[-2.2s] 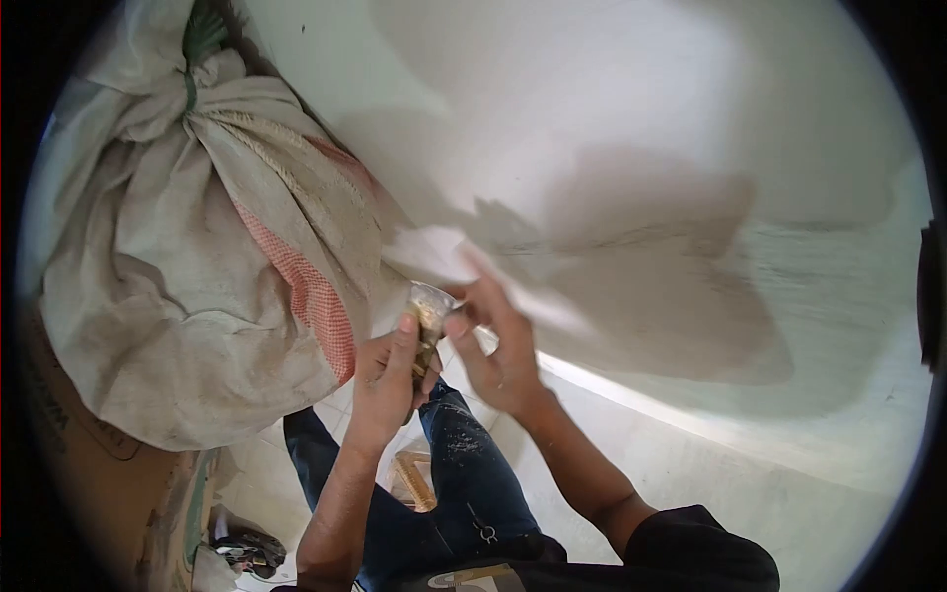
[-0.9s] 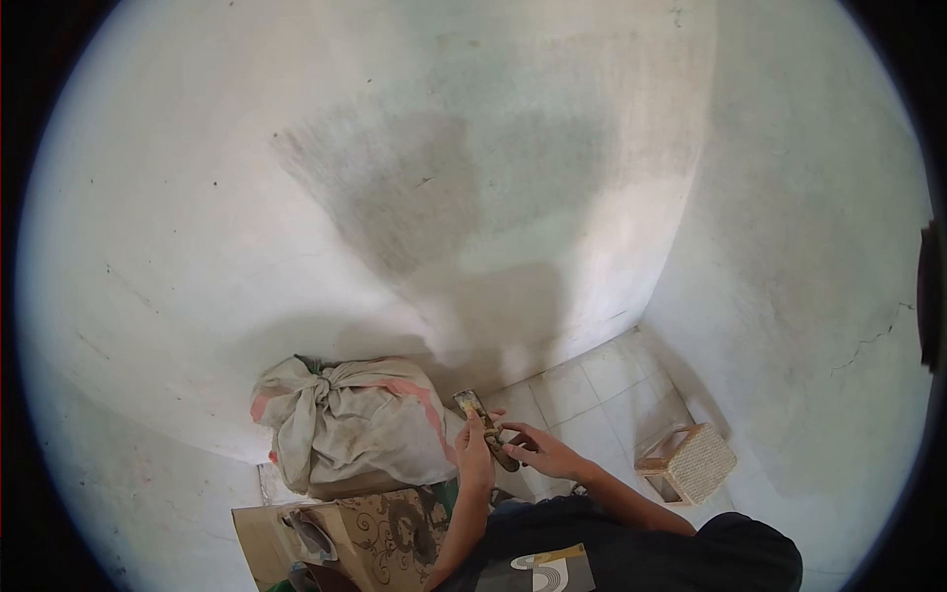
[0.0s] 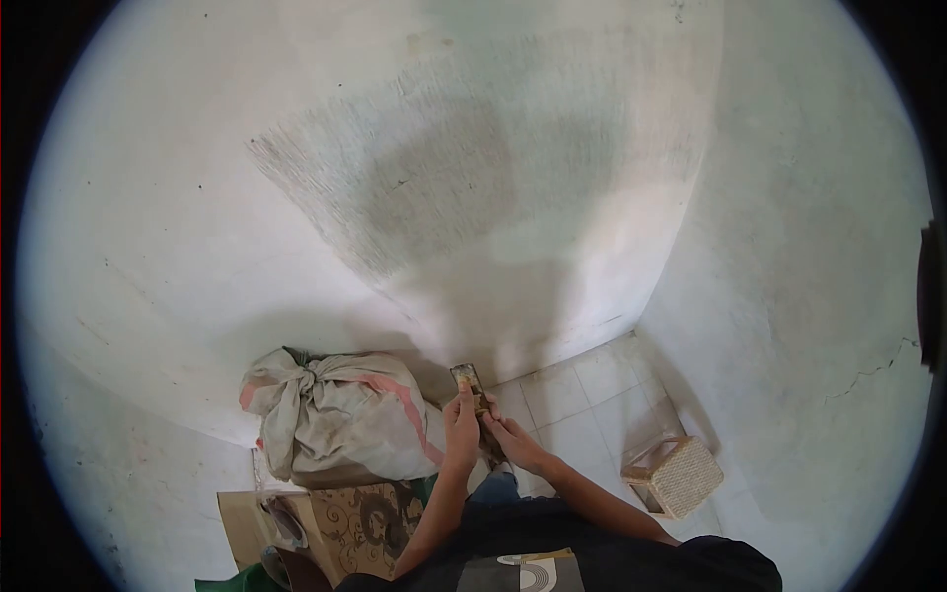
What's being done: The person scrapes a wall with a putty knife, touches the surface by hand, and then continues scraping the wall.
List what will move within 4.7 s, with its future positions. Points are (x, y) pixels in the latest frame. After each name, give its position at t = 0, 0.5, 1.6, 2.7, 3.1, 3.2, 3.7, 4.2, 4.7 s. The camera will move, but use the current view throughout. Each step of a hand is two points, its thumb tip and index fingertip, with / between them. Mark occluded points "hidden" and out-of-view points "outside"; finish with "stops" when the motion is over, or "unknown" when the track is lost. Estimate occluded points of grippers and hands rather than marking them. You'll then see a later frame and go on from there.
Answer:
putty knife: (476, 403) (409, 291) (400, 293) (396, 292) (395, 293) (393, 291) (398, 292) stops
left hand: (459, 382)/(490, 399) (399, 281)/(418, 301) (394, 292)/(403, 295) (391, 298)/(404, 298) (387, 295)/(401, 298) (386, 296)/(400, 297) (393, 294)/(407, 297) stops
right hand: (485, 415)/(478, 433) (414, 299)/(407, 315) (403, 290)/(406, 295) (392, 289)/(396, 297) (389, 289)/(393, 301) (389, 288)/(393, 299) (394, 285)/(400, 298) stops

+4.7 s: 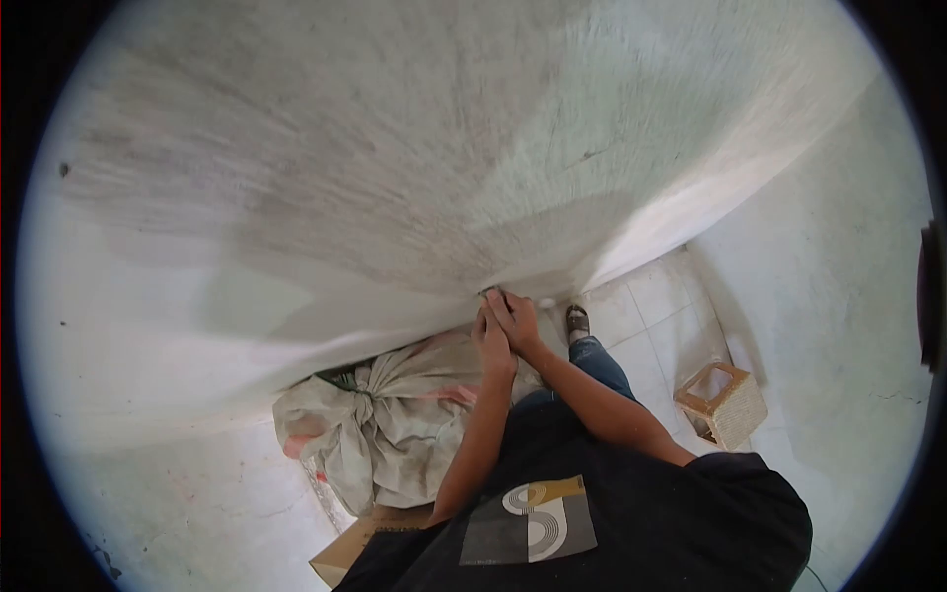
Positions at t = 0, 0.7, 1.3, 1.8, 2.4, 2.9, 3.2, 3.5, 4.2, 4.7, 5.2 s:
putty knife: (491, 295) (494, 292) (489, 296) (494, 291) (493, 289) (499, 288) (502, 285) (499, 282) (501, 288) (512, 279) (504, 280)
left hand: (482, 300)/(497, 292) (484, 297)/(499, 290) (479, 307)/(493, 300) (480, 290)/(497, 284) (484, 295)/(487, 285) (494, 294)/(501, 285) (497, 287)/(508, 283) (492, 284)/(506, 278) (479, 293)/(483, 288) (504, 301)/(507, 288) (492, 291)/(508, 286)
right hand: (488, 293)/(495, 306) (487, 293)/(494, 306) (485, 294)/(490, 306) (490, 288)/(493, 301) (493, 289)/(496, 300) (497, 286)/(499, 301) (498, 280)/(502, 294) (499, 283)/(503, 299) (503, 279)/(508, 296) (508, 274)/(511, 293) (499, 283)/(504, 299)

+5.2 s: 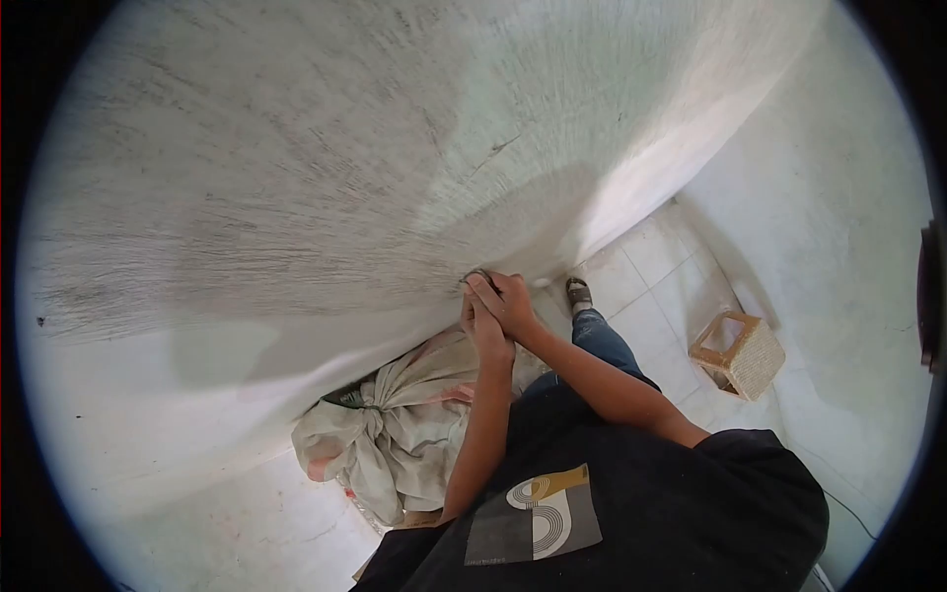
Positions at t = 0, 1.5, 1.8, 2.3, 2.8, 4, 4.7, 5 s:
putty knife: (478, 278) (475, 291) (471, 289) (470, 289) (459, 291) (488, 275) (487, 263) (478, 265)
left hand: (469, 290)/(485, 282) (466, 301)/(483, 292) (462, 298)/(478, 289) (463, 296)/(479, 288) (448, 298)/(468, 290) (479, 284)/(497, 279) (474, 275)/(495, 267) (466, 277)/(490, 270)
right hand: (471, 284)/(481, 298) (467, 291)/(476, 303) (462, 289)/(473, 301) (464, 289)/(475, 300) (448, 292)/(461, 302) (483, 274)/(491, 290) (480, 262)/(489, 282) (476, 263)/(478, 281)

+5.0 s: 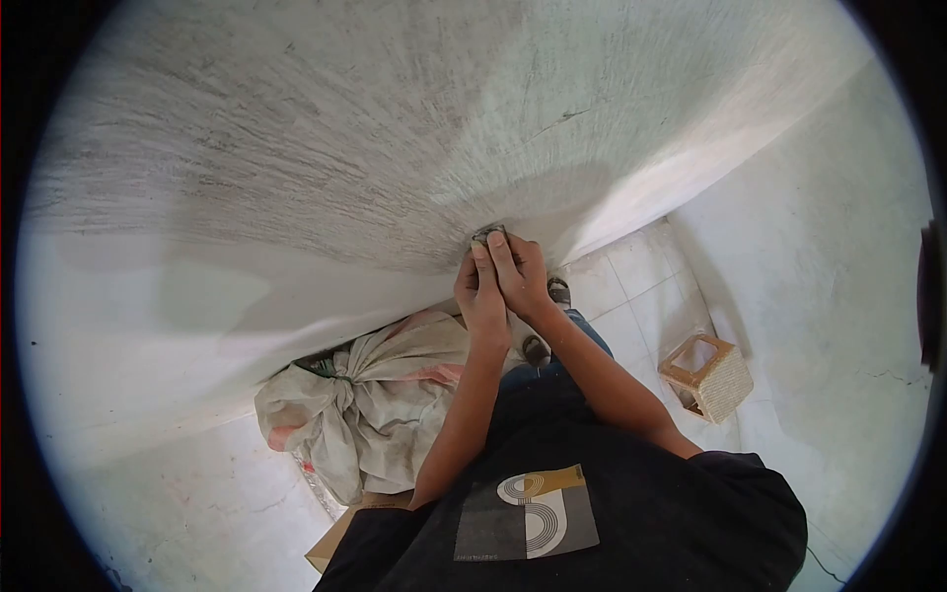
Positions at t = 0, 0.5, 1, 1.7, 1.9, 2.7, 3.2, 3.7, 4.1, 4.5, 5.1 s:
putty knife: (490, 240) (511, 339) (497, 408) (484, 420) (481, 410) (507, 341) (499, 296) (493, 259) (498, 255) (510, 256) (739, 62)
left hand: (476, 251)/(499, 248) (494, 353)/(481, 305) (478, 425)/(469, 395) (455, 442)/(452, 413) (430, 424)/(439, 391) (205, 295)/(268, 186) (143, 316)/(203, 169) (89, 328)/(178, 133) (113, 323)/(197, 135) (414, 261)/(439, 224) (510, 276)/(523, 256)
right hand: (491, 237)/(487, 256) (509, 337)/(493, 334) (483, 425)/(478, 400) (475, 430)/(472, 407) (475, 413)/(479, 399) (509, 318)/(500, 347) (496, 258)/(488, 305) (488, 212)/(482, 270) (491, 208)/(485, 265) (512, 243)/(507, 269) (700, 47)/outside

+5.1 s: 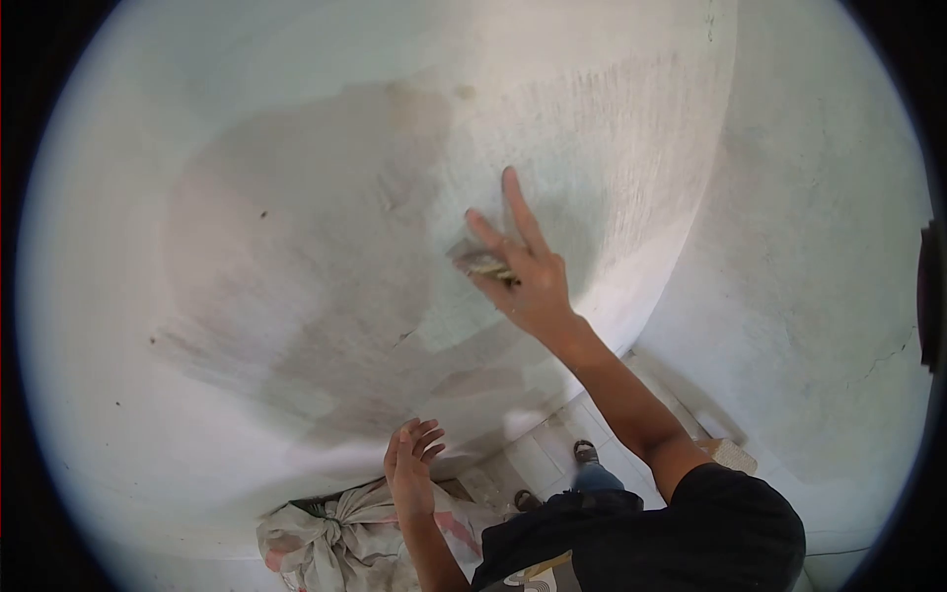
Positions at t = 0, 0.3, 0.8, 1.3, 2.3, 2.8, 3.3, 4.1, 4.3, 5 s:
putty knife: (491, 271) (551, 228) (647, 187) (642, 188) (673, 205) (620, 259) (651, 233) (608, 303) (567, 346) (438, 467)
left hand: (404, 433)/(419, 421) (466, 405)/(476, 400) (556, 350)/(559, 348) (536, 356)/(538, 355) (547, 350)/(560, 365) (551, 359)/(558, 366) (551, 369)/(559, 375) (547, 372)/(556, 377) (547, 382)/(558, 381) (438, 479)/(472, 485)
right hand: (476, 266)/(478, 209) (551, 234)/(560, 170) (624, 195)/(645, 141) (622, 195)/(636, 152) (651, 200)/(662, 175) (610, 268)/(615, 221) (634, 233)/(648, 200) (586, 304)/(588, 295) (552, 342)/(547, 346) (424, 443)/(416, 457)

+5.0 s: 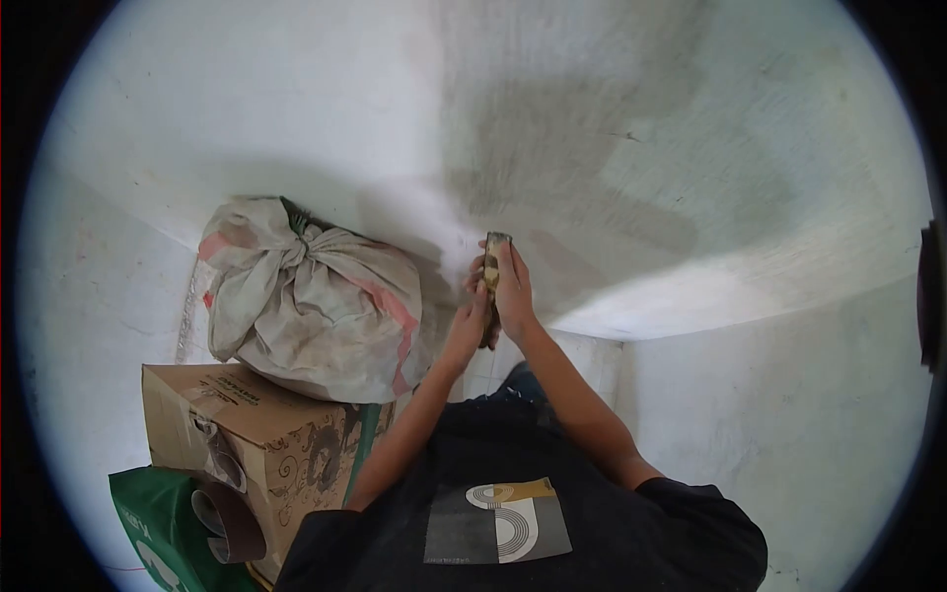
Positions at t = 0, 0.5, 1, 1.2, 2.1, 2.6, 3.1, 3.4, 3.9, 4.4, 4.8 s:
putty knife: (493, 275) (494, 251) (501, 237) (501, 233) (501, 239) (501, 239) (502, 245) stops
left hand: (480, 286)/(497, 319) (487, 261)/(490, 282) (494, 255)/(494, 275) (493, 260)/(489, 281) (502, 278)/(489, 281) (501, 282)/(490, 284) (502, 286)/(489, 288) (501, 286)/(490, 288) (502, 290)/(493, 294) stops
right hand: (511, 241)/(484, 248) (500, 228)/(479, 243) (480, 225)/(487, 241) (479, 222)/(492, 240) (476, 234)/(492, 244) (476, 235)/(489, 244) (478, 241)/(491, 250) (477, 243)/(490, 252) (478, 247)/(491, 256) (475, 250)/(487, 258) (475, 257)/(486, 264)

